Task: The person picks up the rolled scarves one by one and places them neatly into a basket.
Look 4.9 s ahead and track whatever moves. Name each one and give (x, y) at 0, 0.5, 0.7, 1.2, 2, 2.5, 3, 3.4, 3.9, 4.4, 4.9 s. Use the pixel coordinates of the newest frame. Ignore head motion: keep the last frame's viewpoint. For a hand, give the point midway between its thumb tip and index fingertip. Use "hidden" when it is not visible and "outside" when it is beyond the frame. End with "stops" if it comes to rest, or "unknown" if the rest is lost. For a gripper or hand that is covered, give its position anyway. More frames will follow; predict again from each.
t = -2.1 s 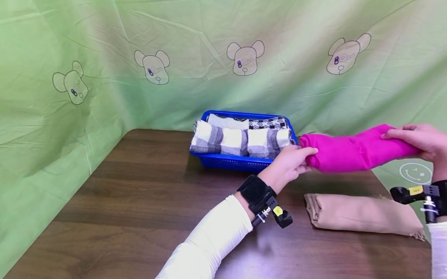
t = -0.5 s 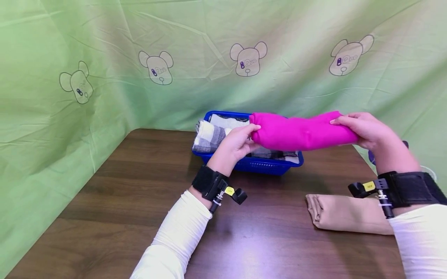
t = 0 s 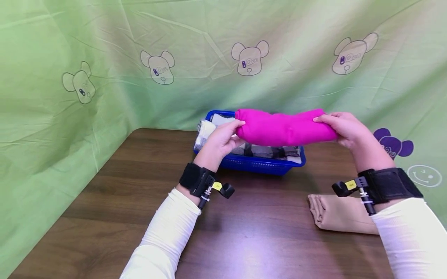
rolled magenta scarf: (285, 129) (268, 124) (262, 123) (256, 116) (252, 113) (250, 115) (250, 119) stops
left hand: (247, 120) (231, 115) (226, 114) (221, 108) (219, 105) (219, 108) (218, 113) (217, 112) (215, 111) (211, 117) (220, 120)
right hand: (319, 118) (299, 115) (293, 114) (287, 107) (284, 107) (281, 110) (279, 117) (281, 118) (286, 116) (286, 115) (289, 118)

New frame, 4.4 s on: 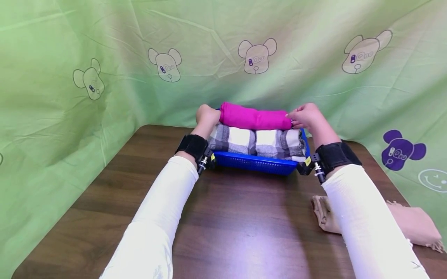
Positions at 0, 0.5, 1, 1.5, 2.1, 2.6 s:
left hand: (216, 115) (225, 118) (232, 127) (238, 137) (249, 152) (260, 165)
right hand: (293, 114) (295, 118) (299, 123) (305, 132) (316, 146) (324, 157)

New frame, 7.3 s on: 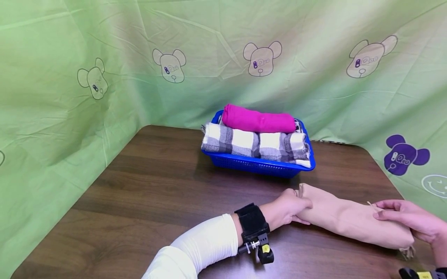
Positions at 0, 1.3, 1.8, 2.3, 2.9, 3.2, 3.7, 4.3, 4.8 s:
rolled beige scarf: (353, 219) (351, 204) (337, 195) (317, 191) (297, 183) (289, 178) (276, 170) (269, 154) (264, 142)
left hand: (315, 205) (310, 188) (294, 180) (276, 177) (258, 169) (249, 164) (237, 160) (231, 146) (230, 135)

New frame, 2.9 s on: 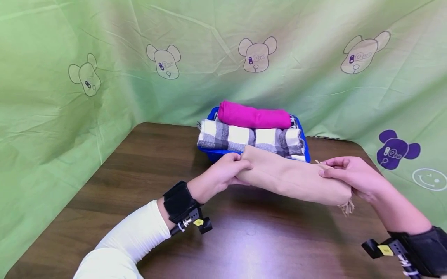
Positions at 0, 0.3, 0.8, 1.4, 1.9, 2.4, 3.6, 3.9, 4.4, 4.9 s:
rolled beige scarf: (292, 178) (284, 174) (272, 166) (264, 151) (260, 138) (258, 138) (256, 143) stops
left hand: (253, 165) (244, 160) (233, 156) (227, 143) (226, 132) (225, 133) (225, 140) stops
right hand: (323, 173) (315, 167) (300, 159) (292, 141) (287, 128) (285, 128) (281, 138) (279, 141) stops

